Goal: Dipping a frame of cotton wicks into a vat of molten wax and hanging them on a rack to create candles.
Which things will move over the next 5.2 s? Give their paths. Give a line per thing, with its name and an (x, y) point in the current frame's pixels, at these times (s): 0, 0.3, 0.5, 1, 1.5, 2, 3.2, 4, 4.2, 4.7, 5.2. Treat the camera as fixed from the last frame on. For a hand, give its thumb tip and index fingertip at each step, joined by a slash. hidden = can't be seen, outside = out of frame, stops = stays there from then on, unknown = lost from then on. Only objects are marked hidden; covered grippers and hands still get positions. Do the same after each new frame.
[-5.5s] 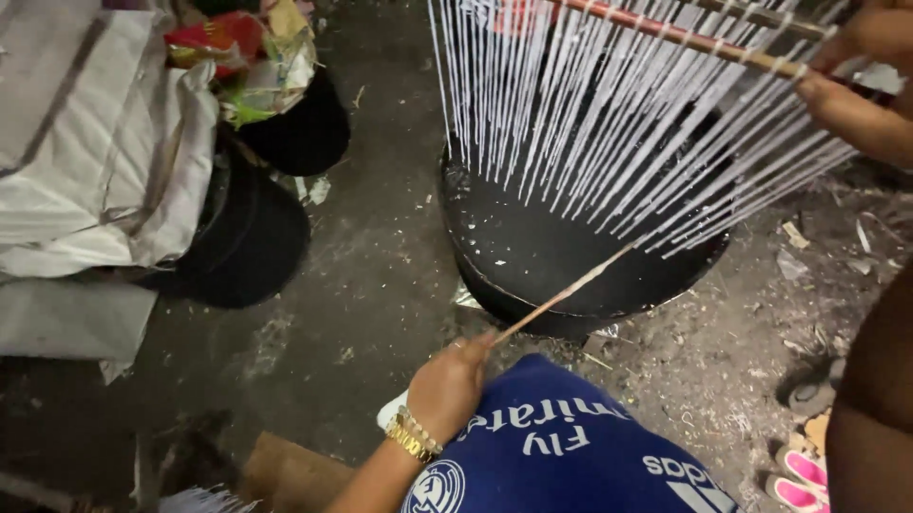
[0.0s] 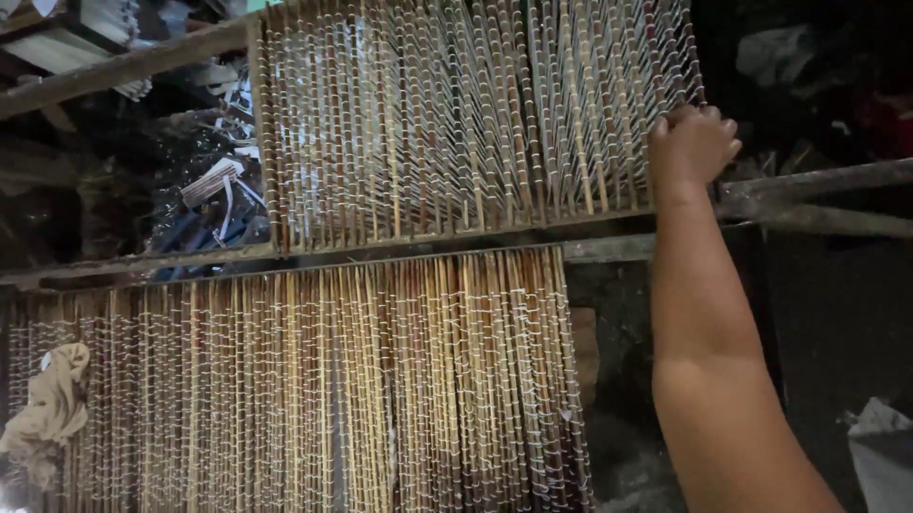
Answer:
thin stick with white wax-coated handle: hidden hidden hidden (337, 472) (340, 477) outside outside outside stops
bunch of wooden rods with cotton wicks: (668, 78) (667, 85) (670, 84) (670, 101) (670, 101) hidden hidden hidden hidden hidden hidden
bunch of wooden rods with cotton wicks: (562, 392) (562, 392) (562, 392) (562, 392) (562, 392) (562, 392) (562, 392) (562, 392) (562, 392) (593, 408) (604, 418)
right hand: (662, 122)/(672, 121) (660, 125)/(667, 126) (660, 129)/(668, 126) (555, 337)/(556, 356) outside outside outside outside outside outside outside

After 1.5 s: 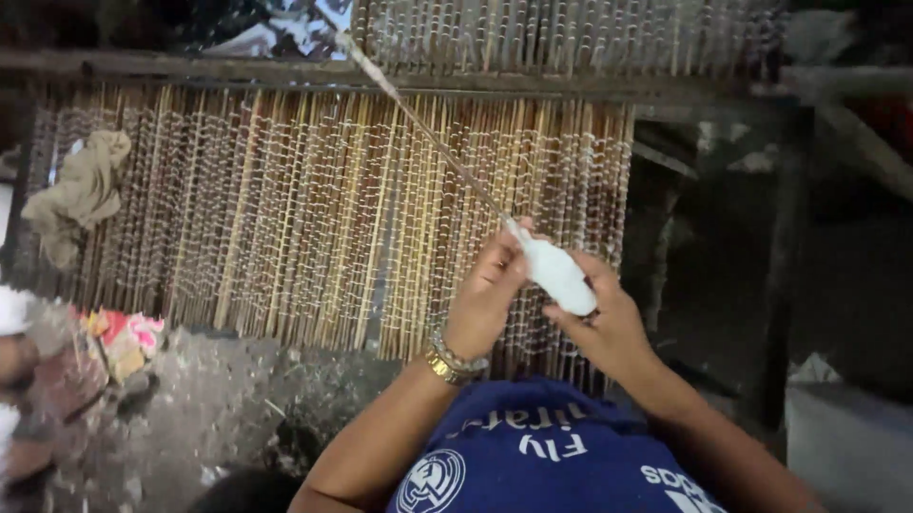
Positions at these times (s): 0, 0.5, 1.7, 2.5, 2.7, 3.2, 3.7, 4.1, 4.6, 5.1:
thin stick with white wax-coated handle: (468, 180) (403, 255) (348, 239) (371, 260) (370, 265) (369, 265) (370, 267) (366, 268) (363, 265) (353, 270)
bunch of wooden rods with cotton wicks: (606, 235) (606, 235) (606, 235) (606, 235) (606, 235) (623, 259) (632, 267) stops
left hand: (524, 257)/(526, 221) (455, 391)/(466, 332) (380, 333)/(398, 321) (390, 347)/(408, 337) (388, 348)/(405, 338) (387, 354)/(404, 344) (389, 355)/(406, 344) (387, 358)/(404, 345) (383, 359)/(401, 346) (378, 363)/(396, 350)
right hand: (549, 304)/(578, 250) (465, 401)/(503, 373) (618, 370)/(620, 345) (612, 373)/(619, 348) (612, 375)/(620, 348) (618, 376)/(633, 350) (660, 372)/(668, 351) (643, 364)/(632, 363) (615, 367)/(622, 361) (637, 337)/(637, 317)

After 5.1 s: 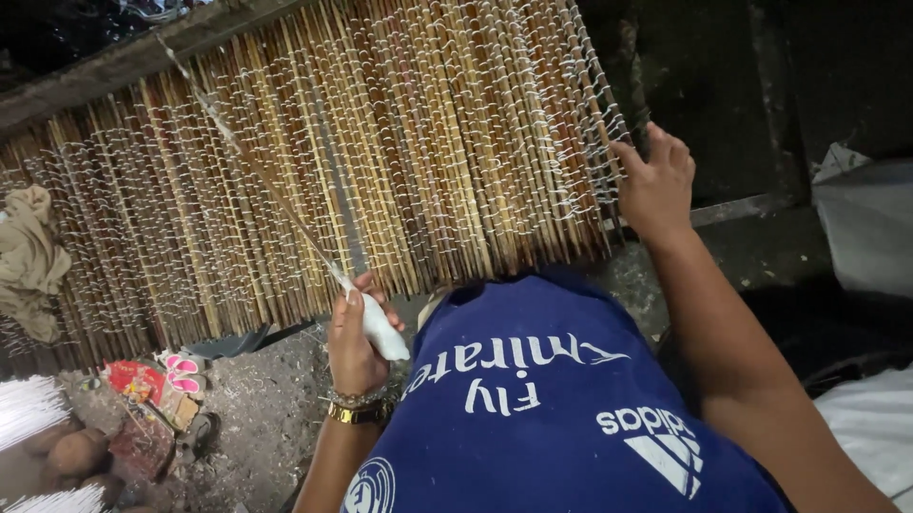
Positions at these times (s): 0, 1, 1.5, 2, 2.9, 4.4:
thin stick with white wax-coated handle: (284, 204) (268, 216) (269, 218) (273, 211) stops
bunch of wooden rods with cotton wicks: (592, 103) (584, 102) (585, 104) (587, 105) (588, 100) (580, 87)
right hand: (624, 168)/(617, 146) (625, 139)/(602, 122) (615, 146)/(604, 146) (615, 157)/(596, 142) (640, 143)/(620, 116) (608, 182)/(612, 172)

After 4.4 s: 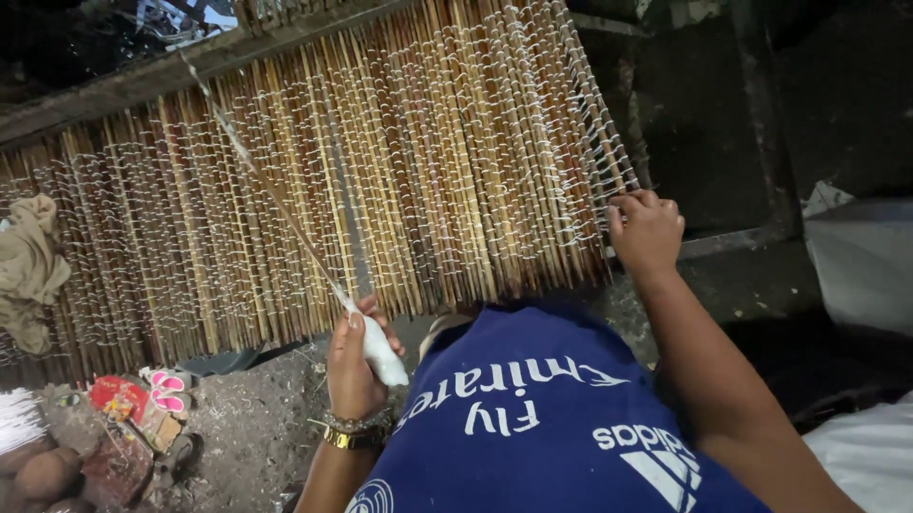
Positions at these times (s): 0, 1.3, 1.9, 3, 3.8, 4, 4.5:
thin stick with white wax-coated handle: (292, 225) (543, 138) (534, 133) (595, 91) outside outside outside
bunch of wooden rods with cotton wicks: (585, 121) (583, 97) (626, 90) outside outside outside outside
left hand: (355, 314)/(375, 300) (590, 179)/(596, 155) (590, 180)/(583, 160) (586, 234)/(617, 231) outside outside outside
right hand: (611, 211)/(615, 202) (604, 210)/(617, 205) (652, 204)/(661, 197) outside outside outside outside

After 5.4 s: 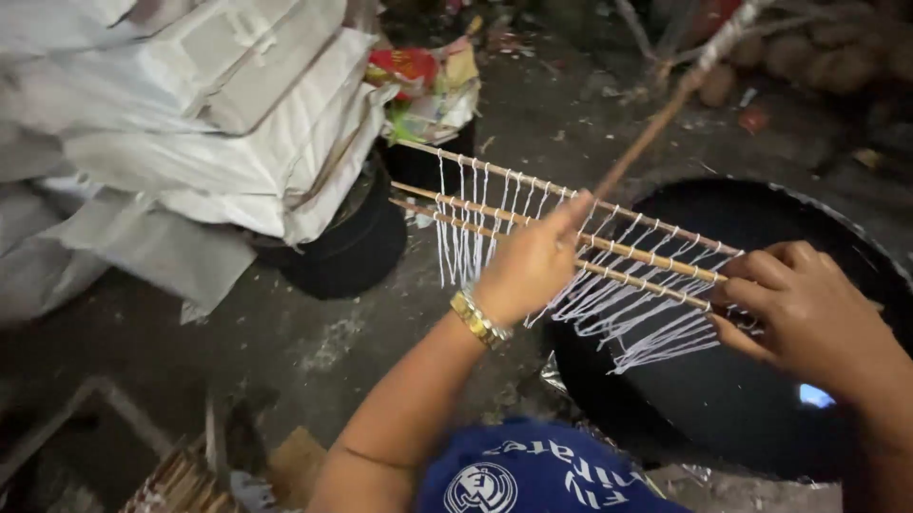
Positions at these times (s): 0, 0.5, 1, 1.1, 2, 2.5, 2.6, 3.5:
thin stick with white wax-coated handle: (639, 145) (709, 170) (641, 150) (576, 105) (502, 133) (542, 114) (555, 111) (427, 325)
bunch of wooden rods with cotton wicks: (585, 242) (626, 261) (647, 269) (655, 276) (708, 293) (721, 303) (731, 301) (909, 252)
left hand: (571, 236)/(588, 195) (615, 248)/(640, 210) (585, 217)/(625, 200) (529, 173)/(552, 159) (556, 174)/(568, 173) (586, 161)/(603, 153) (598, 159)/(614, 149) (453, 354)/(455, 351)
right hand: (711, 326)/(714, 303) (753, 362)/(763, 345) (783, 386)/(794, 367) (794, 394)/(806, 379) (850, 451)/(860, 442) (840, 486)/(844, 462) (851, 489)/(860, 467) outside

